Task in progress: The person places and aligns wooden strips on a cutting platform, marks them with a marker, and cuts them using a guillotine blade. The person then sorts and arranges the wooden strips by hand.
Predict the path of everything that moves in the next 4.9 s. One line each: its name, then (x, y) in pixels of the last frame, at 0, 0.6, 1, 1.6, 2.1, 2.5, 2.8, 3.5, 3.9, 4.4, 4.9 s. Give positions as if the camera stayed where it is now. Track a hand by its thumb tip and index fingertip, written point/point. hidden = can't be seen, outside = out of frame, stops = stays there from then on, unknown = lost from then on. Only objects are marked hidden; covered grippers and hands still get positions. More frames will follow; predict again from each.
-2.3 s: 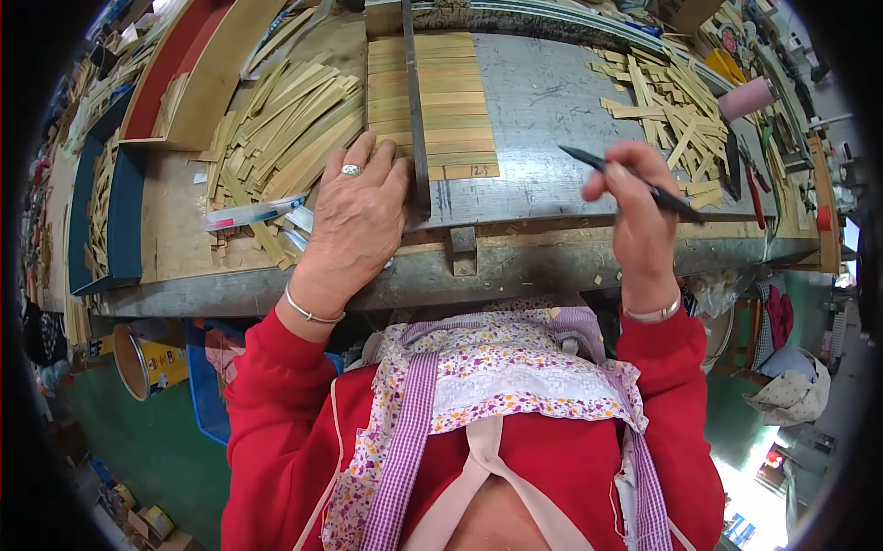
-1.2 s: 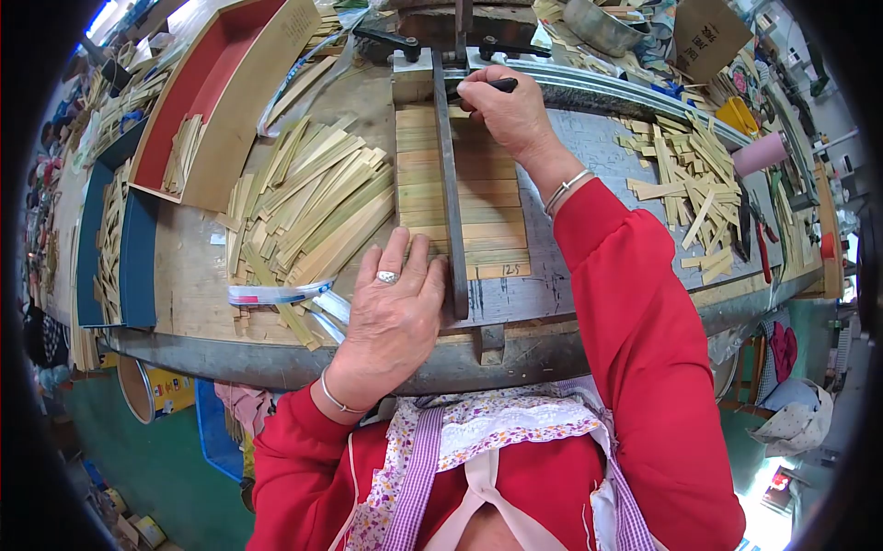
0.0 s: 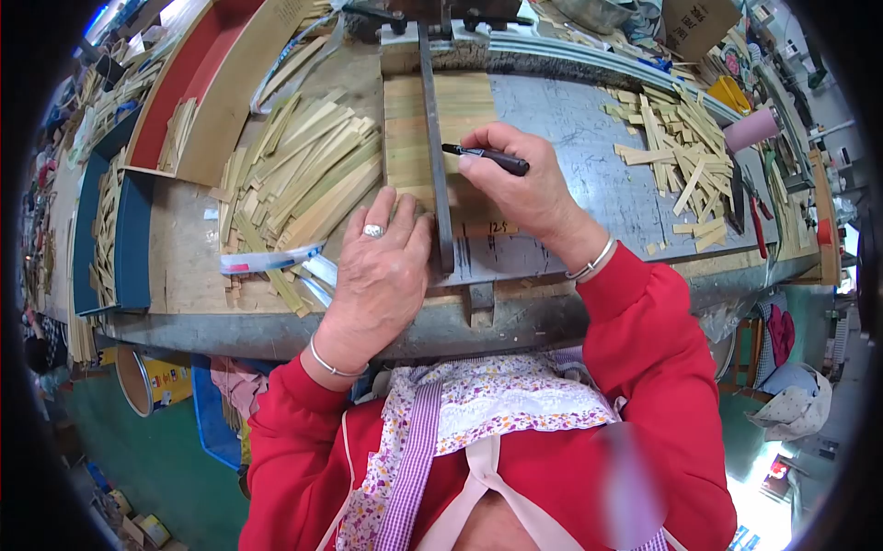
black marker pen: (487, 157) (497, 244) (497, 264) (560, 181) stops
hinged dark metal bar: (446, 14) (446, 14) (446, 14) (446, 14) (446, 14) (446, 14) outside outside (481, 65) (461, 133) (464, 156)
left hand: (414, 253)/(421, 216) (416, 253)/(422, 217) (415, 254)/(421, 216) (412, 250)/(426, 212) (410, 232)/(418, 195) outside unknown
right hand: (462, 160)/(466, 151) (474, 254)/(477, 229) (478, 274)/(480, 247) (525, 216)/(550, 164) (525, 217)/(551, 165) stops

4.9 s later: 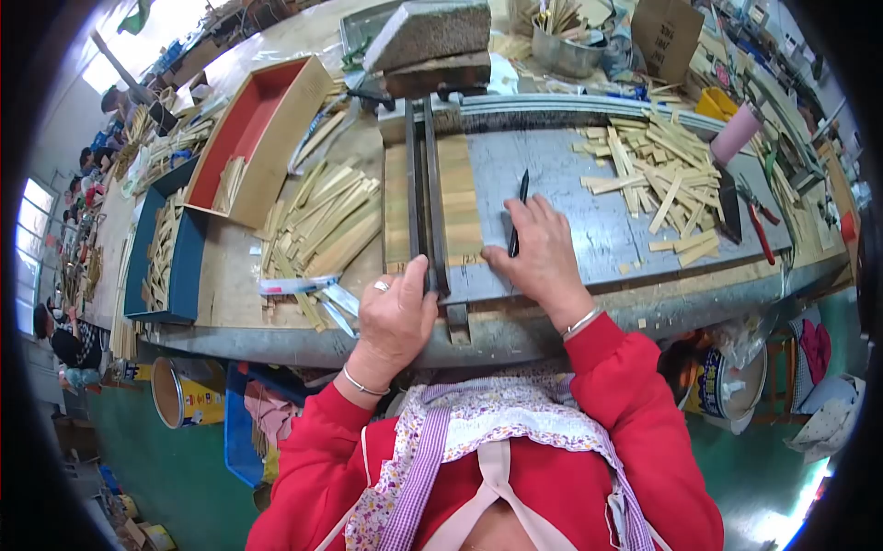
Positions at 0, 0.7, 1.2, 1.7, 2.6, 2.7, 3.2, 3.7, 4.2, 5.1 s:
hinged dark metal bar: (414, 193) (383, 36) (399, 49) hidden hidden hidden hidden hidden hidden hidden
left hand: (428, 295)/(420, 259) outside outside (390, 72)/(378, 66) (436, 316)/(431, 273) (437, 316)/(432, 273) (439, 316)/(433, 273) (450, 305)/(427, 266) (445, 313)/(419, 260) (442, 312)/(418, 249)

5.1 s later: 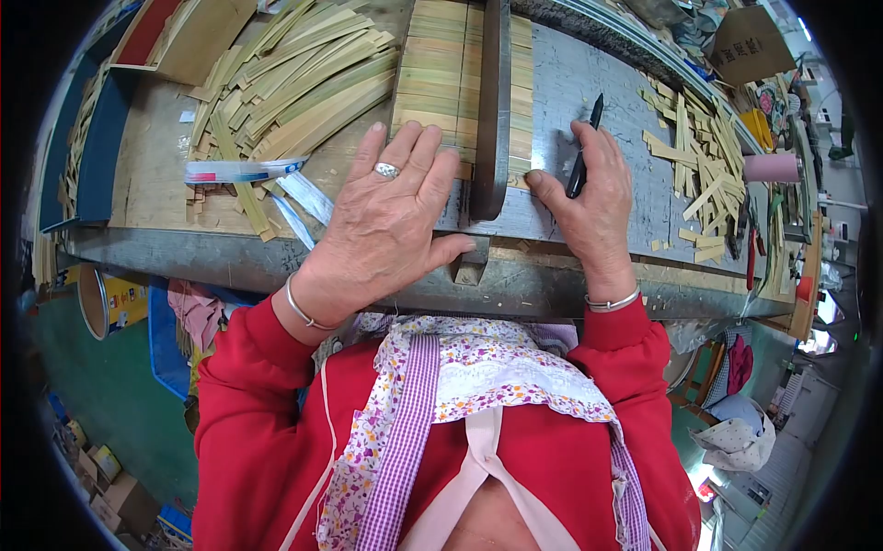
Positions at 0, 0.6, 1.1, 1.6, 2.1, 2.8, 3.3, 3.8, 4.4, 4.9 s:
black marker pen: (585, 146) (584, 147) (583, 148) (584, 147) (585, 147) (597, 148) (545, 252) (311, 183) (365, 53) outside
left hand: (458, 243)/(451, 150) (466, 234)/(457, 183) (468, 229)/(464, 187) (465, 229)/(464, 187) (467, 232)/(460, 181) (465, 252)/(453, 203) (523, 318)/(565, 286) (341, 188)/(306, 156) (388, 59)/(382, 33) outside
right hand: (530, 176)/(575, 126) (528, 178)/(574, 127) (529, 176)/(573, 129) (528, 177)/(573, 128) (528, 178)/(575, 128) (547, 174)/(592, 127) (497, 333)/(570, 233) (538, 182)/(574, 140) (521, 167)/(569, 127) (518, 165)/(571, 128)

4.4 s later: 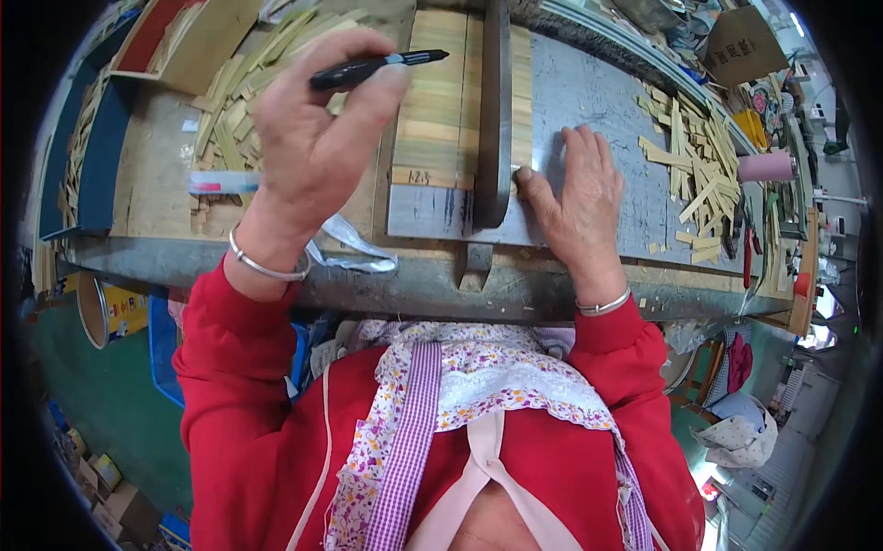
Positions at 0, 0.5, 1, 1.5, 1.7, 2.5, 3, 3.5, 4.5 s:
black marker pen: (375, 67) outside outside (461, 28) (458, 50) (445, 166) (443, 218) (442, 243) (631, 228)
left hand: (398, 74)/(391, 48) (481, 3)/outside (489, 2)/outside (482, 32)/(468, 19) (482, 57)/(463, 40) (462, 171)/(457, 141) (455, 228)/(455, 202) (446, 257)/(454, 230) (496, 227)/(518, 194)
right hand: (522, 175)/(568, 136) (519, 174)/(569, 136) (519, 177)/(570, 142) (518, 174)/(569, 141) (517, 174)/(567, 143) (519, 173)/(566, 140) (517, 173)/(565, 142) (517, 174)/(562, 147) (606, 202)/(632, 178)

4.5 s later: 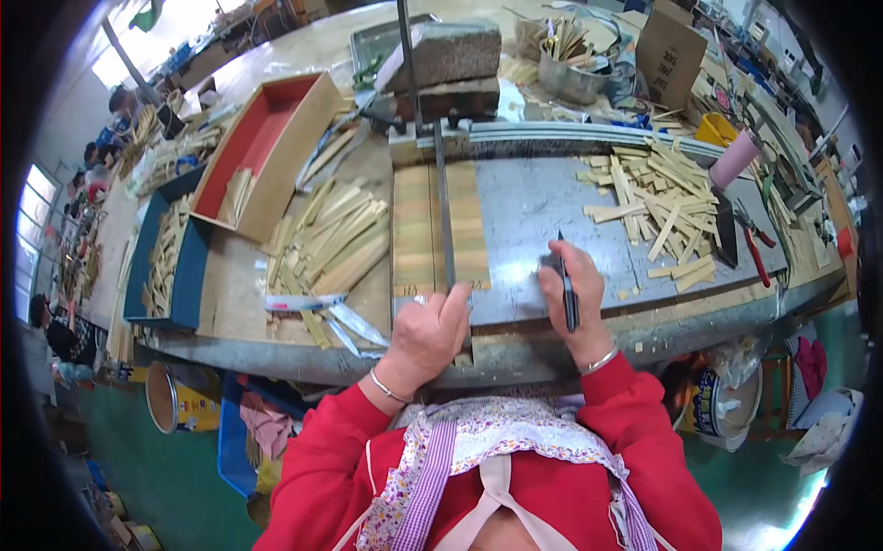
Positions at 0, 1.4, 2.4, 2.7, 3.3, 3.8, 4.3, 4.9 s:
hinged dark metal bar: (446, 220) hidden (416, 48) stops
batch of bamboo strips: (439, 223) (439, 223) (438, 198) (440, 190) (449, 209) (455, 218) (437, 187) (240, 190)

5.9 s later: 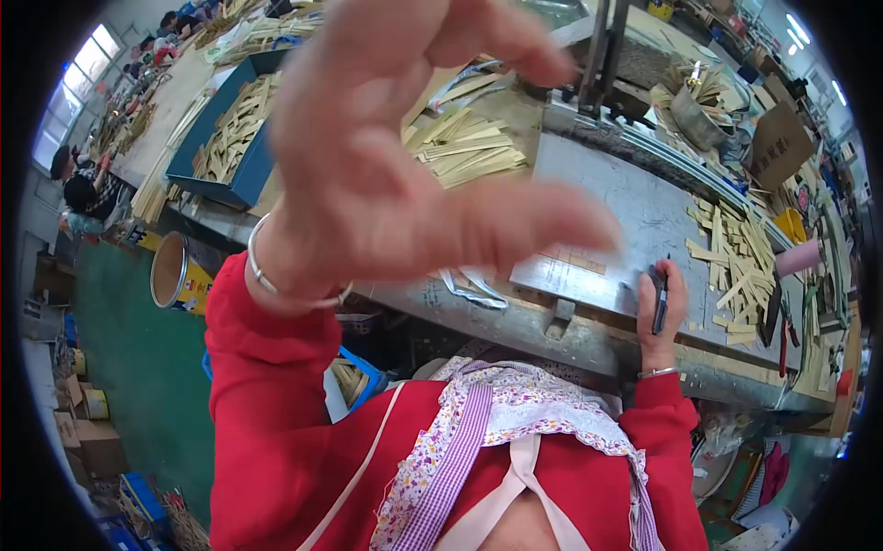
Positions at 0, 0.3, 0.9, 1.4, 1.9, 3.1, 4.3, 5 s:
black marker pen: (661, 298) (661, 291) (661, 278) (661, 269) (666, 278) (661, 294) stops
left hand: (545, 146)/(510, 37) (807, 435)/(852, 234) unknown
right hand: (645, 279)/(662, 263) (644, 278)/(663, 263) (643, 268)/(661, 256) (647, 265)/(661, 249) (664, 263)/(672, 243) (651, 277)/(668, 256) stops

